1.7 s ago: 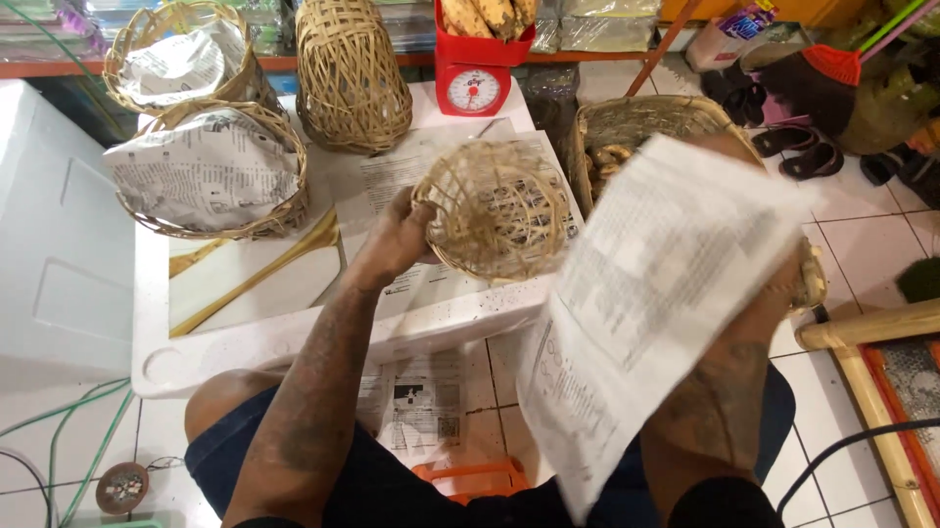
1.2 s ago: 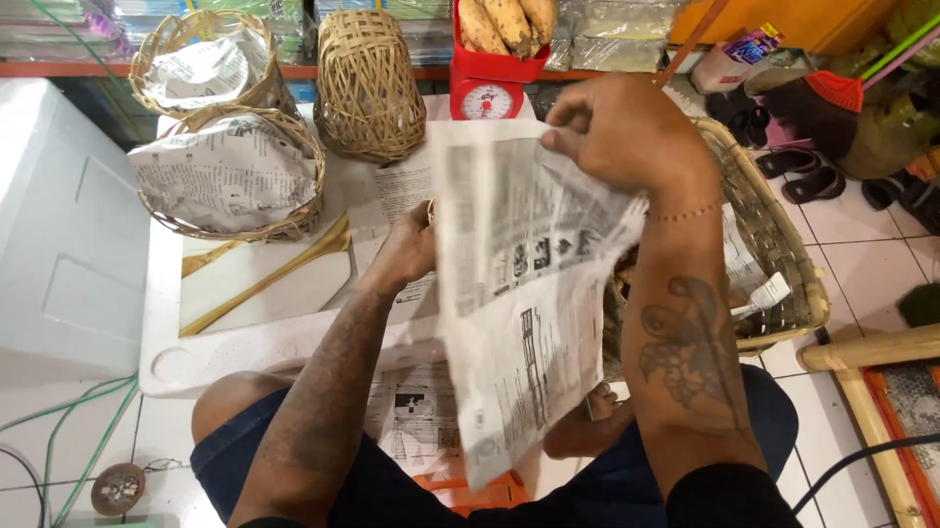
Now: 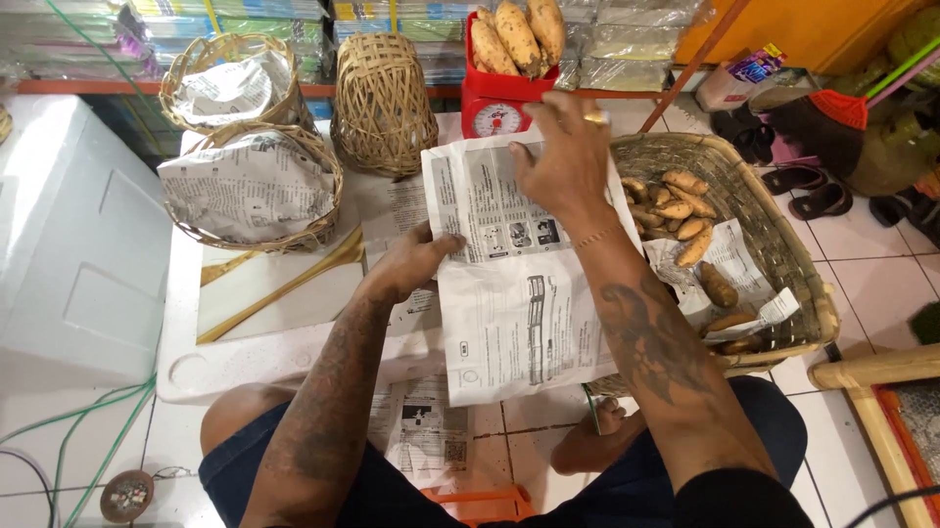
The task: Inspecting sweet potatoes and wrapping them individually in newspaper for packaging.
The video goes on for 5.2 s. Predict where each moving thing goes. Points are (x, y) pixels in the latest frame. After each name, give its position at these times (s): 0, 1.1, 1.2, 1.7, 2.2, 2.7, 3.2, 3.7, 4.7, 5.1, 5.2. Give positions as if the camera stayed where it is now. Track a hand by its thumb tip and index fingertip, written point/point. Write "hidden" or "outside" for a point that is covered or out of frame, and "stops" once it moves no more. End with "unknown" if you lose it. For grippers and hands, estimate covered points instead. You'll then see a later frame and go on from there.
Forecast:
small woven bamboo basket: hidden (491, 218) (489, 217) (510, 226) (515, 232) (509, 229) (509, 231) (510, 233) (531, 207) stops
newspaper sheet with text and diagrams: (526, 264) (521, 271) (520, 271) (514, 281) (509, 293) (505, 296) (507, 302) (509, 308) (465, 179) stops
left hand: (457, 239)/(441, 229) (456, 224)/(456, 229) (458, 222)/(458, 230) (466, 235)/(453, 220) (460, 235)/(459, 232) (458, 233)/(461, 239) (450, 230)/(455, 243) (447, 234)/(450, 251) (528, 283)/(511, 237) (505, 259)/(504, 251) (501, 257)/(501, 250)
right hand: (514, 144)/(525, 120) (499, 252)/(496, 247) (495, 234)/(490, 231) (488, 262)/(498, 255) (520, 267)/(531, 264) (497, 270)/(509, 264) (520, 266)/(529, 263) (513, 271)/(520, 261) (567, 213)/(588, 202) (614, 206)/(600, 218) (600, 238)/(602, 246)

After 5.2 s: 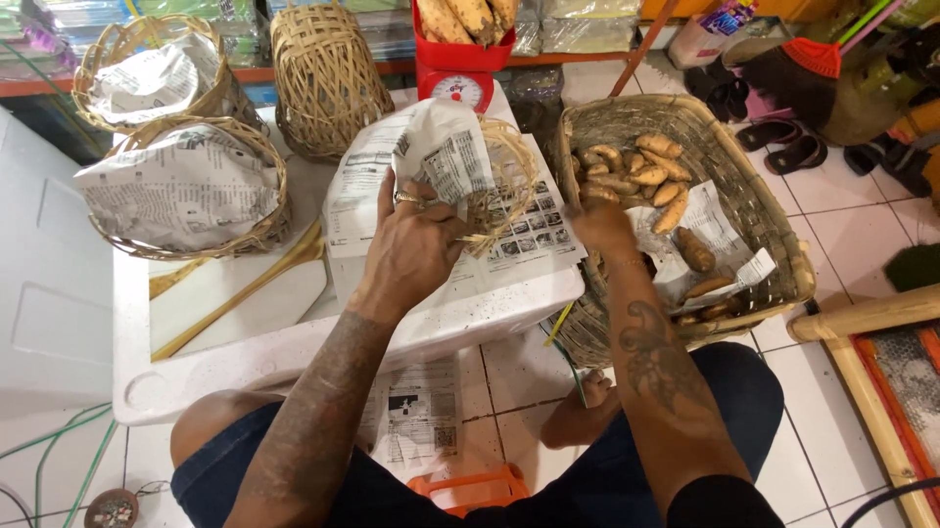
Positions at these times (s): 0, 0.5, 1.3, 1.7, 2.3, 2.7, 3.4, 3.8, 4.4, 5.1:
small woven bamboo basket: (485, 186) (471, 186) (448, 158) (448, 177) (456, 178) (495, 216) (486, 231) (488, 229) (497, 228) (502, 230)
newspaper sheet with text and diagrams: (411, 161) (402, 164) (378, 149) (379, 159) (385, 162) (442, 164) hidden hidden (417, 167) hidden
newspaper sheet with photo grid: (526, 238) (515, 235) (475, 297) (469, 320) (513, 313) (529, 307) (482, 263) (486, 251) (501, 227) (488, 246)
left hand: (462, 242)/(462, 234) (454, 235)/(455, 225) (442, 215)/(440, 208) (438, 223)/(441, 216) (442, 231)/(441, 220) (435, 261)/(456, 262) (416, 223)/(436, 231) (425, 190)/(425, 233) (439, 215)/(434, 213) (435, 218)/(422, 165)
right hand: (570, 211)/(573, 219) (565, 230)/(567, 227) (579, 318)/(580, 297) (551, 284)/(563, 272) (621, 286)/(621, 276) (645, 223)/(621, 218) (494, 141)/(497, 136) (491, 150)/(497, 129) (486, 235)/(481, 217) (478, 255)/(482, 247)

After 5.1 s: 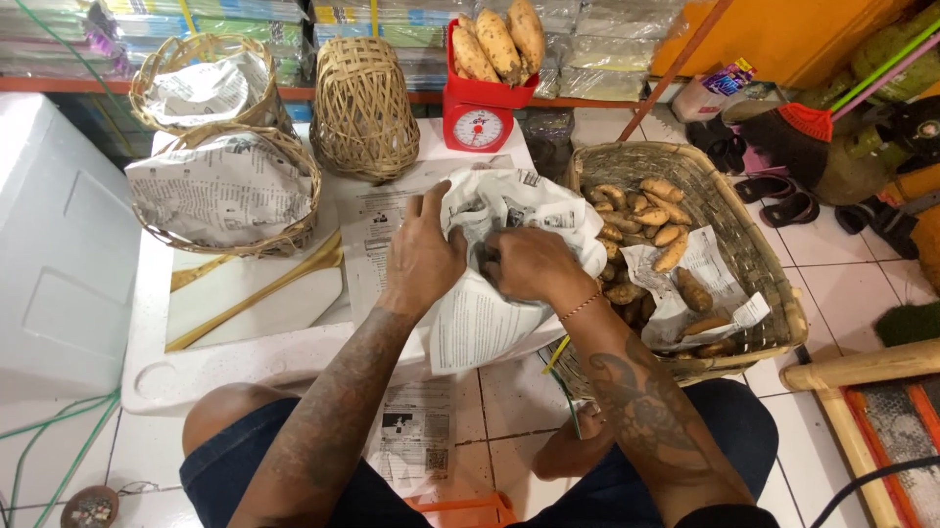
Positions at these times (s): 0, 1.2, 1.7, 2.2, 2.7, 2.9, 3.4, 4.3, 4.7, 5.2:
newspaper sheet with photo grid: (514, 257) (531, 252) (516, 249) (533, 244) (520, 245) (524, 245) (525, 253) (518, 264) (525, 257) (524, 249)
left hand: (455, 234)/(448, 184) (507, 263)/(485, 266) (515, 310)/(514, 299) (495, 301)/(498, 297) (490, 296)/(493, 291) (492, 298)/(493, 294) (476, 291)/(478, 288) (473, 256)/(477, 254) (464, 252)/(464, 226) (467, 237)/(479, 224)
right hand: (492, 271)/(495, 265) (525, 282)/(527, 277) (529, 272)/(534, 257) (518, 260)/(526, 256) (531, 276)/(536, 271) (518, 270)/(527, 264) (518, 259)/(510, 244) (508, 268)/(504, 243) (489, 263)/(489, 241) (502, 259)/(512, 251)

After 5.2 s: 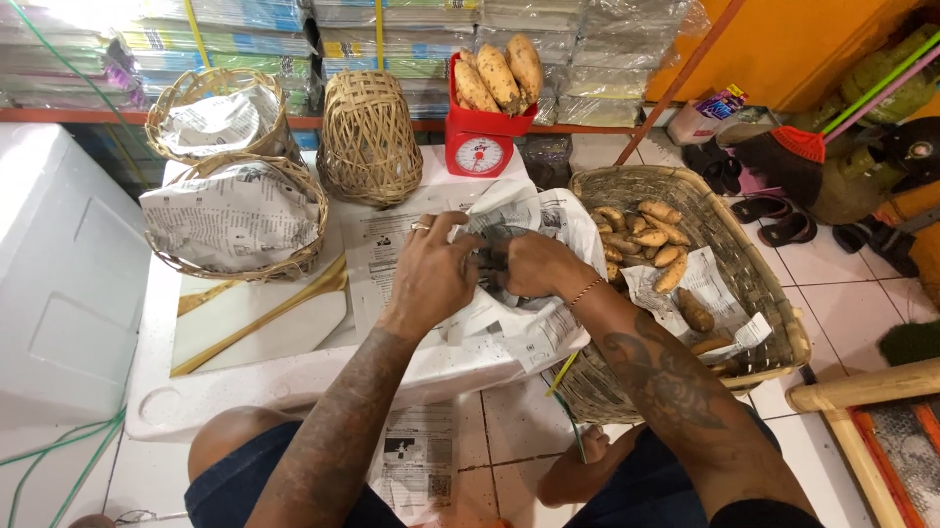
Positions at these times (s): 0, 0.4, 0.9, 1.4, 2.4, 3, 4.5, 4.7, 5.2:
left hand: (473, 260)/(485, 248) (501, 306)/(500, 291) (496, 301)/(497, 288) (488, 277)/(481, 278) (449, 259)/(448, 244) (447, 256)/(446, 247) (452, 259)/(457, 237) stops
right hand: (507, 281)/(516, 272) (517, 279)/(523, 283) (511, 268)/(508, 279) (550, 196)/(561, 169) (538, 65)/(562, 44) (545, 68)/(561, 48) (504, 278)/(505, 271) stops

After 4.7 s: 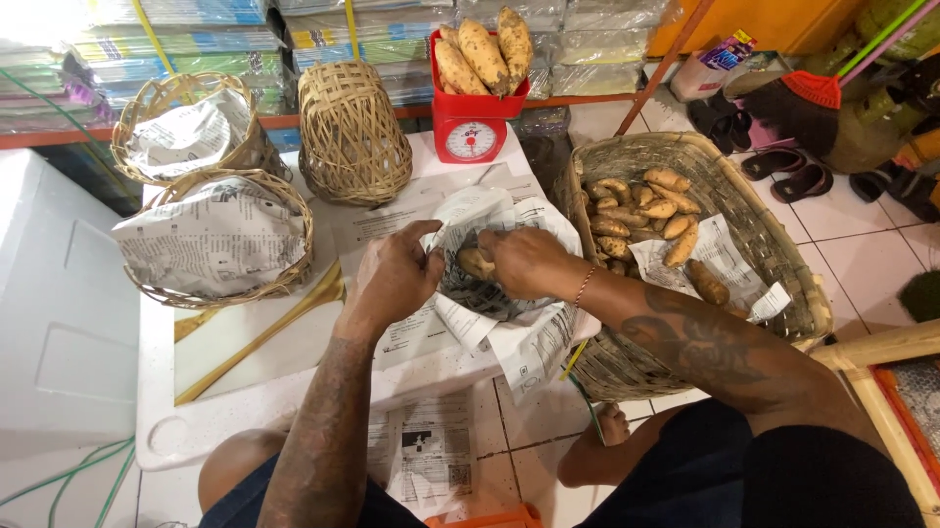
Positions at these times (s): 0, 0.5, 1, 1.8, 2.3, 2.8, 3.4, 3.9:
small brown tapered sweet potato: (479, 264) (473, 270) (478, 284) (483, 280) stops
plump speckled sweet potato: (483, 56) (483, 56) (483, 56) (483, 56) (483, 56) (476, 39) (478, 78) (497, 271)
left hand: (435, 258)/(441, 232) (438, 260)/(443, 232) (439, 258)/(445, 234) (439, 259)/(444, 234) (440, 258)/(441, 232) (438, 258)/(436, 229) (436, 261)/(435, 232) (444, 275)/(447, 242)
right hand: (500, 271)/(498, 260) (496, 267)/(493, 259) (500, 288)/(498, 274) (490, 278)/(502, 277) (523, 196)/(523, 192) (477, 62)/(494, 29) (492, 97)/(496, 58) (503, 296)/(503, 257)

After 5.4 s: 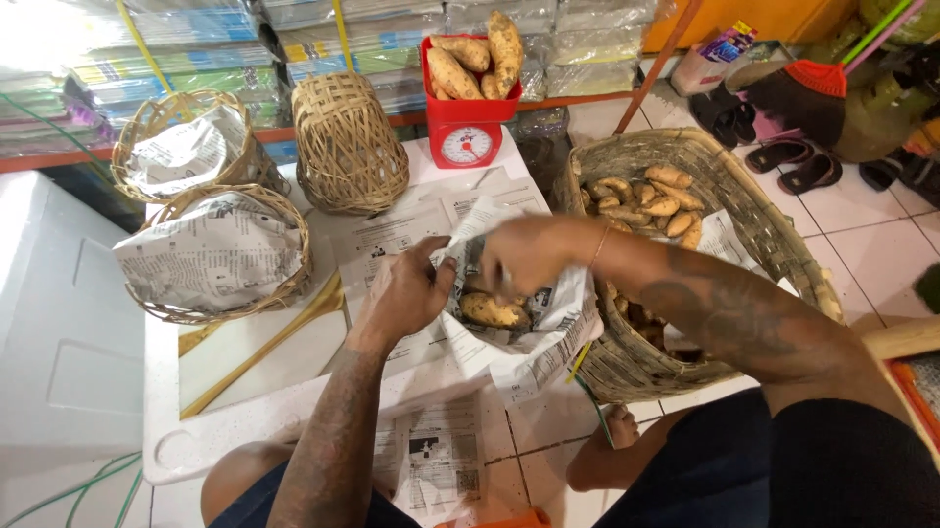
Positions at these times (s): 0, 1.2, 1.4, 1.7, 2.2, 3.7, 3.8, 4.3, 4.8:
long speckled sweet potato: (504, 48) (510, 27) (523, 23) (537, 171) (506, 270) stops
pale orange sweet potato: (452, 75) (452, 75) (452, 75) (452, 75) (452, 75) (444, 70) (444, 68) (448, 58) (462, 52)
right hand: (504, 300)/(499, 292) (513, 42)/(535, 13) (528, 22)/(542, 7) (537, 161)/(518, 140) (506, 292)/(502, 263) (465, 81)/(474, 61) (451, 85)/(463, 57) (455, 78)/(467, 44) (474, 73)/(480, 38)

